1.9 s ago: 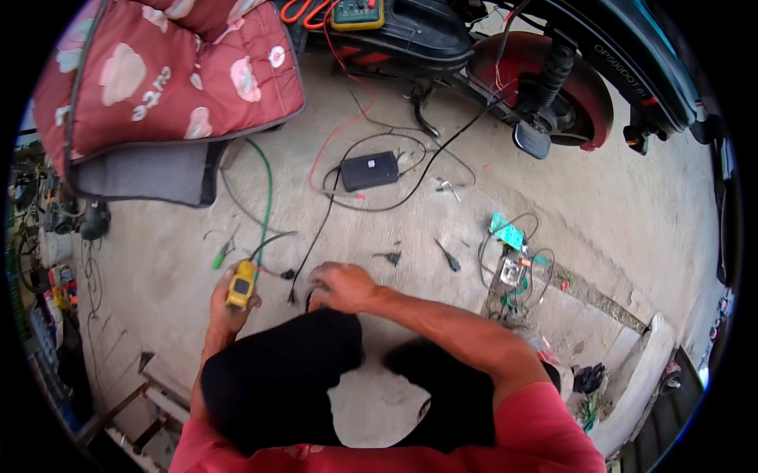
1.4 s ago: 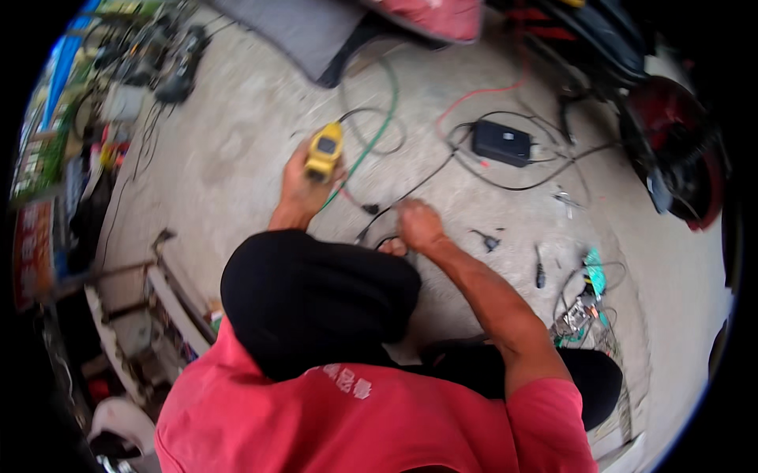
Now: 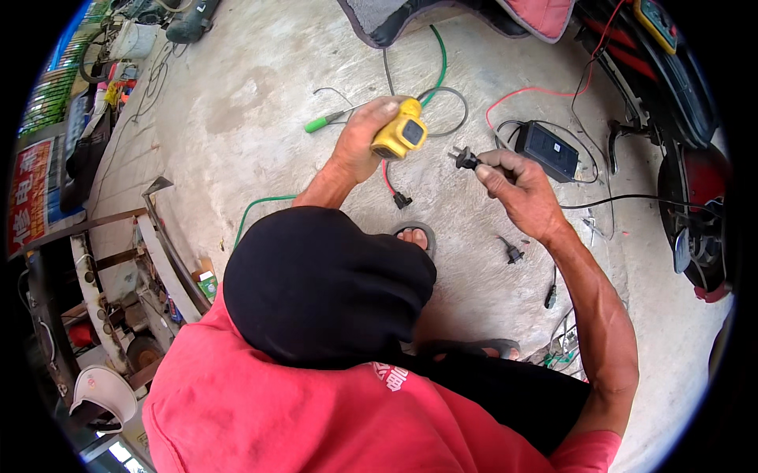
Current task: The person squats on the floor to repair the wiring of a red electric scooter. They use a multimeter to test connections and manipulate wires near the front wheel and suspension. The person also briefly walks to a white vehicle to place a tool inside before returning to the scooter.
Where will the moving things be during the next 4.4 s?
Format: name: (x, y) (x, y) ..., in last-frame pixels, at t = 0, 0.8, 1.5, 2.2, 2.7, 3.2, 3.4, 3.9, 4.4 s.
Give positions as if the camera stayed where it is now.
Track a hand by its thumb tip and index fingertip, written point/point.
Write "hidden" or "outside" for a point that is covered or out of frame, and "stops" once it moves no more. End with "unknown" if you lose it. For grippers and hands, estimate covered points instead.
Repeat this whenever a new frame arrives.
yellow extension socket: (400, 130) (426, 149) (426, 166) (396, 186) stops
black power plug with cord: (469, 161) (465, 167) (449, 181) (407, 212) (407, 212) (407, 212) (407, 212) hidden hidden
black charger output cable: (628, 196) (628, 196) (628, 196) (628, 196) (644, 179) (642, 174) (645, 174) (645, 184) (648, 193)
left hand: (391, 103)/(411, 102) (430, 126)/(431, 118) (435, 145)/(432, 131) (391, 186)/(395, 165) (394, 154)/(403, 128) (576, 217)/(587, 190) (620, 226)/(626, 201) (712, 203)/(710, 190) unknown
right hand: (479, 175)/(479, 172) (479, 181)/(485, 175) (460, 196)/(468, 191) (621, 239)/(616, 235) (699, 195)/(695, 191) (698, 202)/(692, 197) (699, 205)/(693, 204) (700, 213)/(694, 213) (700, 224)/(695, 226)

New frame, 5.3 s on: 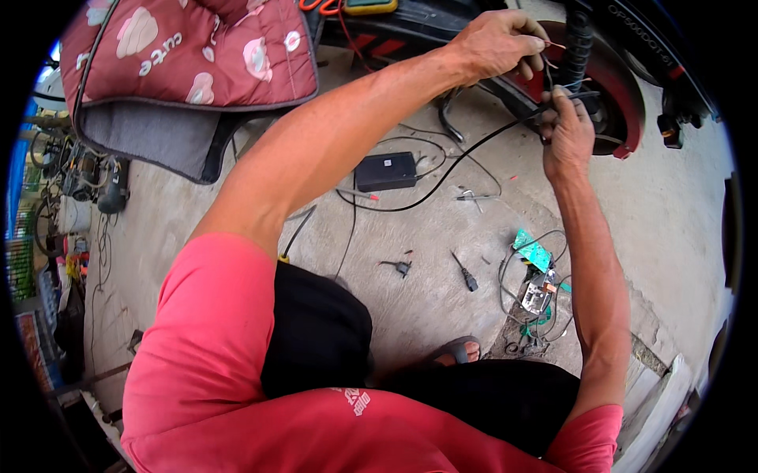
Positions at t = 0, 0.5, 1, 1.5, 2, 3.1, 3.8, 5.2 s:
black charger brick: (385, 171) (385, 171) (392, 171) (377, 177) (371, 197) (366, 190) stops
black charger output cable: (486, 140) (486, 142) (506, 155) (502, 170) (505, 159) (499, 147) stops
grey scooter cable with red and white wire ends: (545, 53) (544, 49) (557, 59) (559, 56) (546, 89) (542, 58) (541, 65) (556, 79)
left hand: (536, 48)/(541, 46) (431, 127)/(429, 104) (384, 175)/(385, 157) (359, 157)/(374, 174) (349, 176)/(359, 198) (545, 69)/(550, 60) (551, 73)/(549, 68) (537, 82)/(539, 78)
right hand: (558, 90)/(551, 90) (559, 98)/(559, 100) (567, 108)/(565, 110) (567, 104)/(566, 103) (555, 108)/(553, 112) (548, 112)/(547, 115) (548, 110)/(547, 113) (555, 107)/(554, 108)

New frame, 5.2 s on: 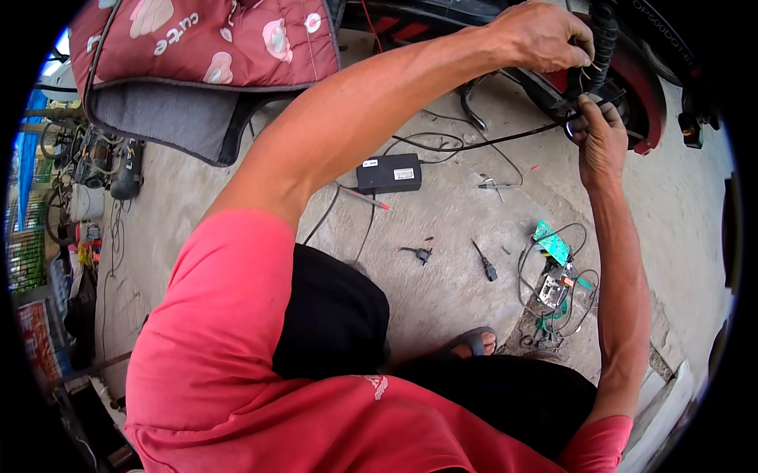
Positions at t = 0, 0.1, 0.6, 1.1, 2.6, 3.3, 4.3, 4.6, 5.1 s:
left hand: (568, 70)/(569, 66) (567, 68)/(570, 64) (579, 59)/(576, 54) (580, 62)/(578, 58) (578, 62)/(578, 60) (585, 63)/(585, 56) (581, 62)/(579, 58) (584, 63)/(584, 56) (588, 63)/(589, 56)

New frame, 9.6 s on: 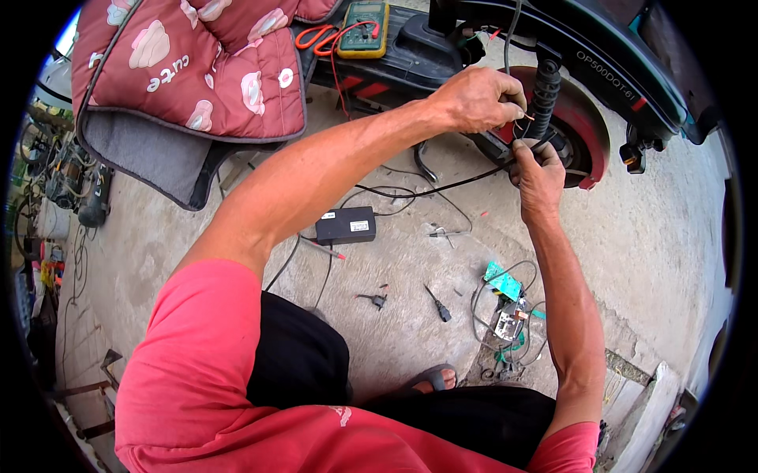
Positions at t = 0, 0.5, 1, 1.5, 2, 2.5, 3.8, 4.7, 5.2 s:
black charger output cable: (468, 181) (460, 158) (461, 162) (458, 159) (452, 151) (451, 151) (451, 145) (441, 142) (454, 148)
grey scooter cable with red and white wire ends: (519, 115) (518, 103) (508, 94) (503, 94) (496, 92) (497, 92) (494, 88) (485, 87) (495, 95)
left hand: (519, 113)/(518, 109) (523, 106)/(519, 104) (516, 96)/(510, 91) (500, 102)/(494, 73) (476, 105)/(471, 88) (470, 110)/(468, 102) (477, 108)/(474, 107) (476, 99)/(474, 93) (495, 95)/(499, 91)
right hand: (518, 141)/(518, 147) (519, 146)/(518, 144) (511, 144)/(507, 146) (510, 133)/(507, 138) (502, 125)/(501, 124) (504, 124)/(503, 124) (503, 121)/(505, 117) (489, 116)/(493, 114) (504, 116)/(502, 117)

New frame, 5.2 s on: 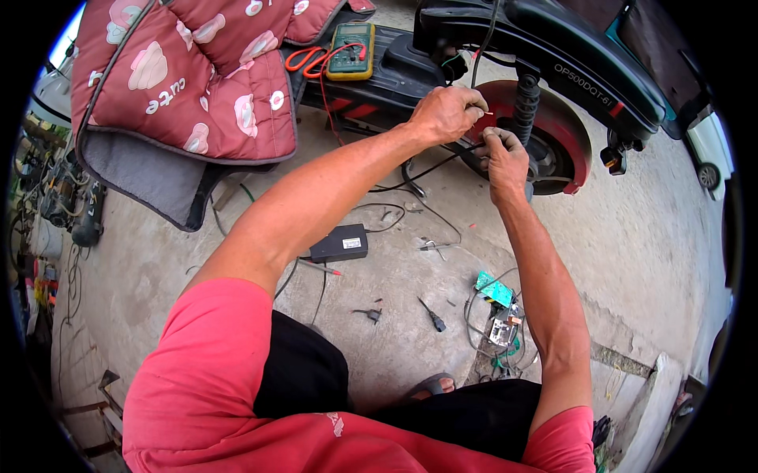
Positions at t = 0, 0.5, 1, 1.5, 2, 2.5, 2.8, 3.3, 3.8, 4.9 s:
black charger brick: (340, 244) (340, 244) (340, 244) (340, 244) (340, 244) (340, 244) (340, 244) (340, 244) (347, 240) (256, 313)
black charger output cable: (441, 164) (445, 167) (444, 167) (446, 165) (446, 164) (442, 159) (439, 166) (434, 167) (436, 167) (378, 227)
grey scooter cable with red and white wire ends: (478, 111) (484, 119) (485, 121) (485, 118) (485, 114) (479, 110) (488, 101) (491, 100) (488, 104) hidden
left hand: (479, 111)/(482, 107) (481, 118)/(482, 117) (482, 122)/(482, 120) (483, 117)/(487, 106) (487, 123)/(484, 125) (470, 122)/(465, 116) (468, 122)/(466, 114) (348, 238)/(348, 217) (339, 257)/(348, 222) (264, 264)/(292, 244)
right hand: (487, 131)/(485, 132) (489, 131)/(488, 131) (489, 129)/(488, 129) (494, 126)/(490, 128) (493, 127)/(491, 128) (496, 121)/(490, 122) (499, 121)/(492, 118) (506, 116)/(497, 111) (500, 120)/(494, 116) (479, 128)/(475, 138)

